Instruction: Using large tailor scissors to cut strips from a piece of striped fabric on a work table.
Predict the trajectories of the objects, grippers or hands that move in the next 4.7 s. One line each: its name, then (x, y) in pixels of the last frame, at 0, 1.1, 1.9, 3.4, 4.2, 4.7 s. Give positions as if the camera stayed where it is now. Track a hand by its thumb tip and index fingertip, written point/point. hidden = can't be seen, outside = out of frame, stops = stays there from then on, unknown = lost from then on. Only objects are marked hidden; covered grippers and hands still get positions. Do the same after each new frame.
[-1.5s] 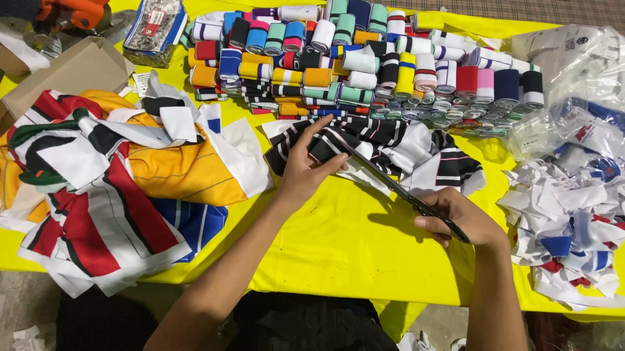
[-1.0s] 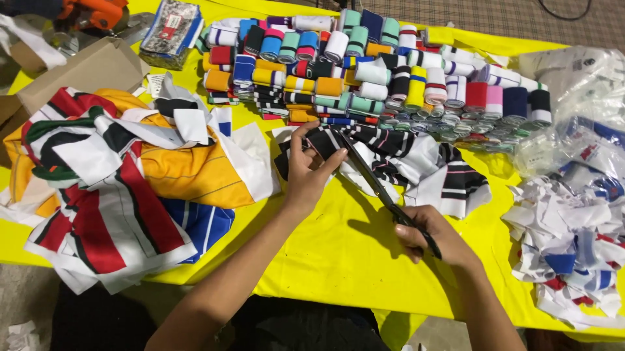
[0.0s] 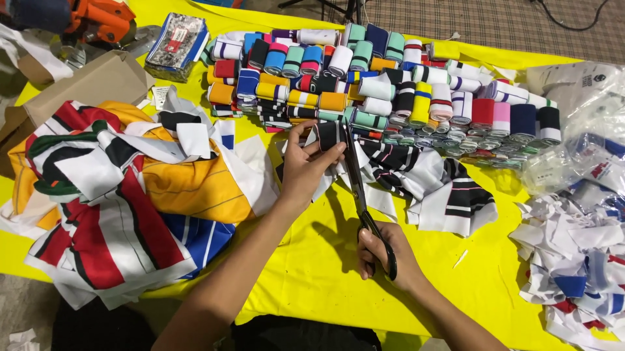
left hand: (341, 147)/(319, 125) (342, 144)/(317, 118) (343, 146)/(317, 118) (331, 146)/(328, 123) (330, 137)/(323, 126) (328, 140)/(313, 116)
right hand: (357, 232)/(366, 255) (356, 230)/(361, 256) (356, 232)/(363, 258) (366, 238)/(356, 257) (359, 243)/(353, 262) (371, 247)/(356, 262)

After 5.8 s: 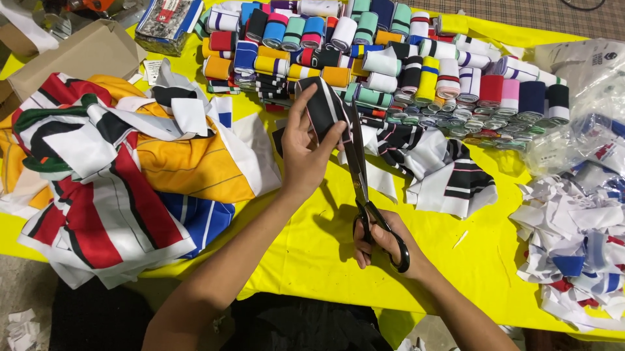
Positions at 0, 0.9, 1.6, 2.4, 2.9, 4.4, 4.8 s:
left hand: (339, 125)/(314, 87) (350, 138)/(325, 92) (353, 139)/(327, 93) (354, 139)/(328, 92) (356, 144)/(329, 96) (356, 152)/(331, 100) (356, 153)/(331, 99)

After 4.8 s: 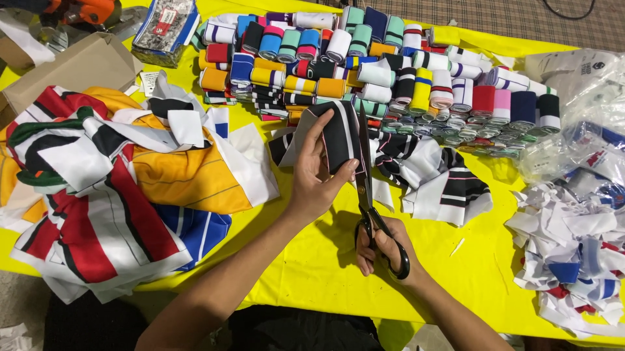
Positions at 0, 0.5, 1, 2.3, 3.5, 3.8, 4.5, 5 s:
left hand: (354, 165)/(329, 112) (355, 167)/(330, 113) (340, 134)/(332, 126) (342, 143)/(334, 107) (347, 148)/(333, 102) stops
right hand: (379, 231)/(362, 247) (371, 227)/(366, 248) (360, 236)/(361, 255) (367, 246)/(360, 245) (361, 242)/(357, 248) (360, 237)/(355, 248) (358, 234)/(359, 248) (363, 242)/(356, 245)

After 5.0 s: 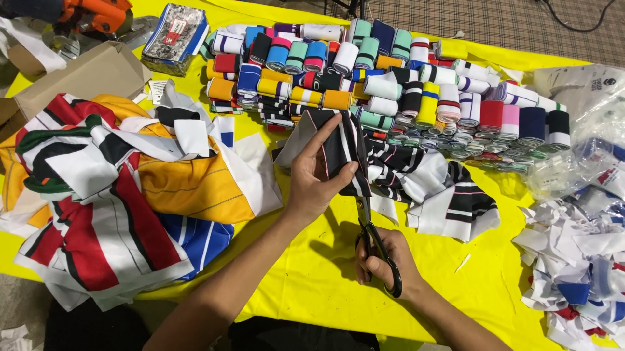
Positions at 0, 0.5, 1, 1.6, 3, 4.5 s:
left hand: (355, 167)/(339, 118) (357, 168)/(341, 119) (359, 171)/(343, 122) (357, 174)/(344, 124) (355, 178)/(345, 126) (320, 138)/(306, 114)
right hand: (365, 261)/(359, 261) (360, 252)/(359, 265) (368, 257)/(362, 260) (380, 261)/(364, 261) (372, 256)/(366, 261) (357, 257)/(361, 268)

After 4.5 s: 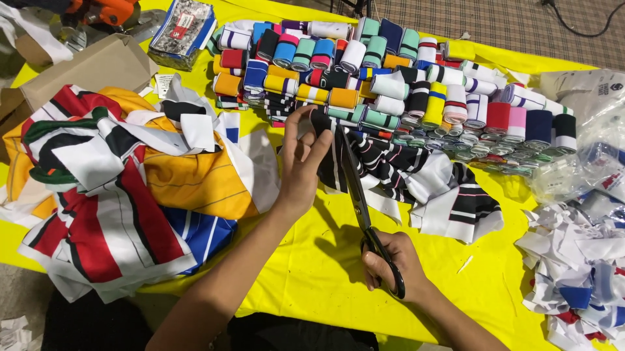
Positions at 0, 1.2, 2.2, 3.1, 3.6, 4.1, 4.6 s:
large black tailor scissors: (362, 216) (369, 214) (369, 216) (370, 194) stops
left hand: (327, 136)/(313, 112) (349, 158)/(340, 123) (356, 166)/(346, 128) (365, 143)/(355, 103) (362, 146)/(351, 101) (358, 146)/(348, 103) (357, 149)/(347, 105)
right hand: (361, 255)/(364, 266) (374, 257)/(370, 265) (368, 254)/(368, 269) (363, 232)/(361, 238) (373, 232)/(362, 242) (368, 227)/(364, 244) (364, 225)/(366, 247)

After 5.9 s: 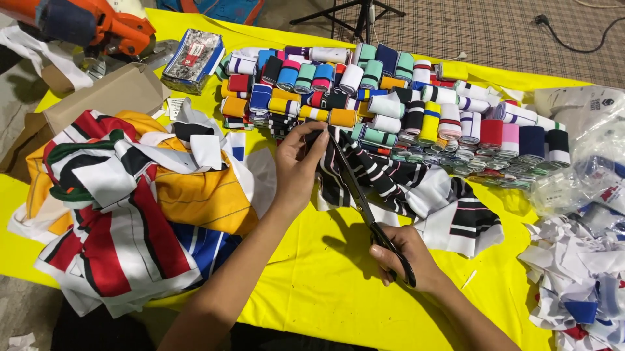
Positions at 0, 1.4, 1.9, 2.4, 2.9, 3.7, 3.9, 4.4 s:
large black tailor scissors: (367, 214) (366, 216) (367, 216) (368, 217) (368, 216) (367, 217) (364, 217) (408, 194)
left hand: (325, 136)/(323, 124) (348, 165)/(336, 134) (350, 166)/(339, 135) (351, 166)/(338, 134) (351, 167)/(340, 134) (333, 150)/(329, 130) (300, 132)/(297, 118) (359, 210)/(339, 180)
right hand: (368, 249)/(381, 265) (368, 255)/(369, 265) (371, 255)/(371, 265) (366, 251)/(370, 267) (363, 247)/(370, 267) (371, 250)/(378, 266) (381, 252)/(381, 268) (374, 225)/(383, 232)

